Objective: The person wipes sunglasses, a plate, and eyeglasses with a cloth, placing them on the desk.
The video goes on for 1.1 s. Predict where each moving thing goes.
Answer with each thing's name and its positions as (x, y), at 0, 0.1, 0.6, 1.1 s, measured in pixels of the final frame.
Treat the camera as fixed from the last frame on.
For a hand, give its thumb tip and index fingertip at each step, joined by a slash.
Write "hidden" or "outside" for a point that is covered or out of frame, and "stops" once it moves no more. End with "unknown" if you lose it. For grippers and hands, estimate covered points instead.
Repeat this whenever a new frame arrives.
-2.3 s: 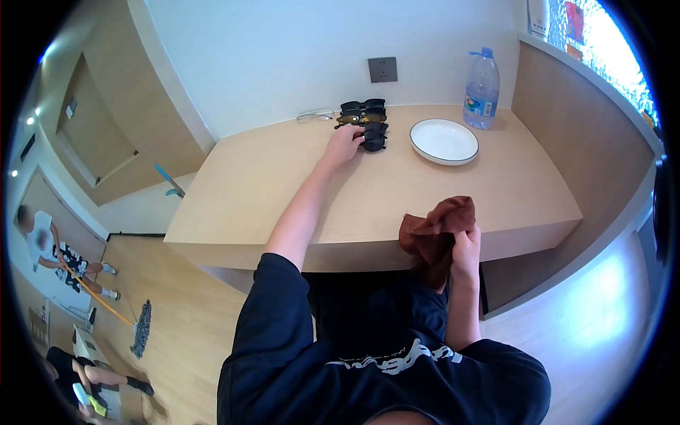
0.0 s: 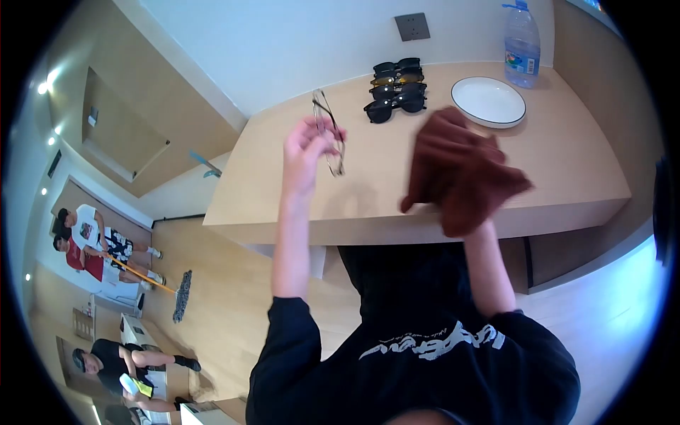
reddish-brown cloth: (459, 170) (404, 167) (386, 195) (393, 207)
thin metal-framed eyeglasses: (328, 133) (341, 163) (356, 195) (349, 228)
left hand: (328, 134)/(329, 123) (341, 160)/(340, 144) (352, 202)/(350, 196) (362, 226)/(361, 218)
right hand: (448, 161)/(426, 160) (384, 173)/(381, 163) (360, 192)/(360, 185) (383, 192)/(376, 188)

